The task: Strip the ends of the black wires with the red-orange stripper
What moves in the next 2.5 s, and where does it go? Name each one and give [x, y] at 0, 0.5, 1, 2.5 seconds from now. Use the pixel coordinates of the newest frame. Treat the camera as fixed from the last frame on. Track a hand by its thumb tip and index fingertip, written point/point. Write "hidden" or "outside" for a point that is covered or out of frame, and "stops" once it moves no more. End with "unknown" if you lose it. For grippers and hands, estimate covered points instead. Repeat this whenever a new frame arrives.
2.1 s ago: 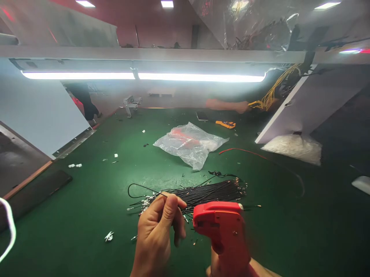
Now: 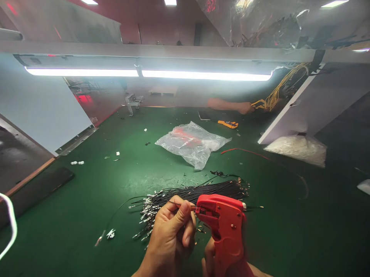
single black wire: [130, 200] [147, 187] [139, 197] [167, 204]
left hand: [188, 199]/[186, 214] [189, 201]/[182, 217] [194, 207]/[182, 222] [193, 201]/[180, 224]

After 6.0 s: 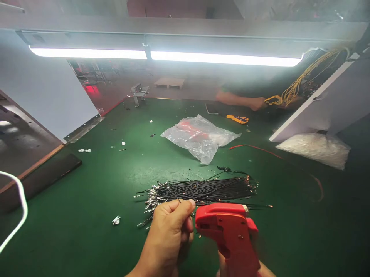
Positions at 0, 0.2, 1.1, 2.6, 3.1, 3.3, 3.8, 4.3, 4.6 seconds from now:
red-orange wire stripper: hidden [239, 226] [234, 223] [208, 231] [216, 233] stops
single black wire: [172, 193] [174, 194] [145, 174] [154, 243] [152, 235] [153, 239] [211, 217] [217, 219] [216, 219]
left hand: [198, 198]/[187, 228] [199, 192]/[193, 221] [199, 190]/[188, 218] [193, 207]/[201, 212] [198, 208]/[202, 213] [196, 210]/[201, 214] [200, 223]/[210, 224] [211, 227]/[219, 225] [210, 229]/[220, 229]

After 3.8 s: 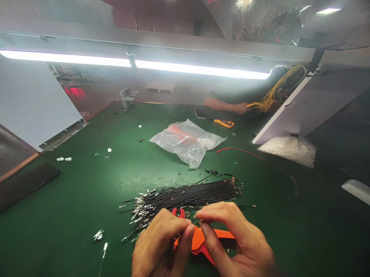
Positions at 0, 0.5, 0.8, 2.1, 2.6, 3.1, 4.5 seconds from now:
red-orange wire stripper: [198, 239] [198, 239] [198, 239] [198, 239] [198, 239] [198, 239] [207, 230]
single black wire: [194, 223] [200, 225] [200, 225] [203, 230] hidden hidden hidden
left hand: [184, 230]/[192, 231] [195, 234]/[202, 231] [194, 235]/[202, 235] [192, 241]/[203, 245] unknown
right hand: [208, 222]/[200, 221] [209, 225]/[205, 233] [207, 228]/[206, 234] [212, 230]/[205, 233] [228, 212]/[223, 212] [214, 222]/[208, 228] [230, 261]/[215, 245]

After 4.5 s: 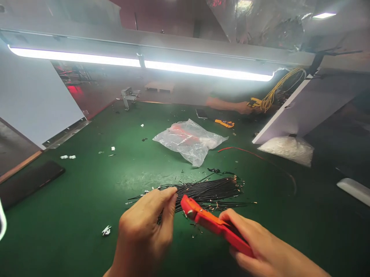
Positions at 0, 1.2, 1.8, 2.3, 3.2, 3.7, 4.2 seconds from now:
red-orange wire stripper: [213, 224] [224, 210] [225, 214] [225, 218] hidden hidden [223, 218]
left hand: [172, 199]/[177, 194] [163, 208]/[185, 202] [164, 215]/[188, 208] [165, 217]/[188, 208] [177, 208]/[190, 215] [178, 213]/[189, 212] [179, 212]/[189, 217]
right hand: [236, 253]/[221, 239] [258, 264]/[218, 252] [247, 273]/[213, 250] [244, 269]/[212, 251] unknown

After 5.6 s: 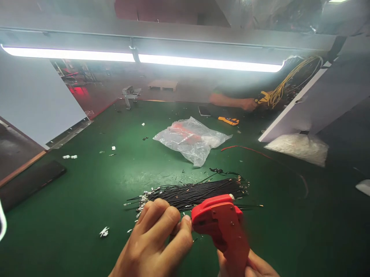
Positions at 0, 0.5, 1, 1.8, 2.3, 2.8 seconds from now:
single black wire: hidden [193, 218] hidden hidden hidden [179, 232]
left hand: [180, 232]/[191, 226] [175, 219]/[187, 223] [171, 205]/[179, 206] [188, 222]/[195, 234] [205, 228]/[210, 235] [201, 243]/[203, 229]

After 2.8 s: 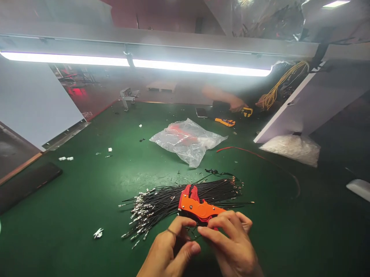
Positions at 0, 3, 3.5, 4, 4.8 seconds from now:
single black wire: [172, 232] hidden hidden [133, 234] [121, 229]
right hand: [214, 232]/[200, 232] [225, 202]/[224, 207] [219, 205]/[218, 211] [214, 209]/[218, 208] [222, 229]/[223, 206]

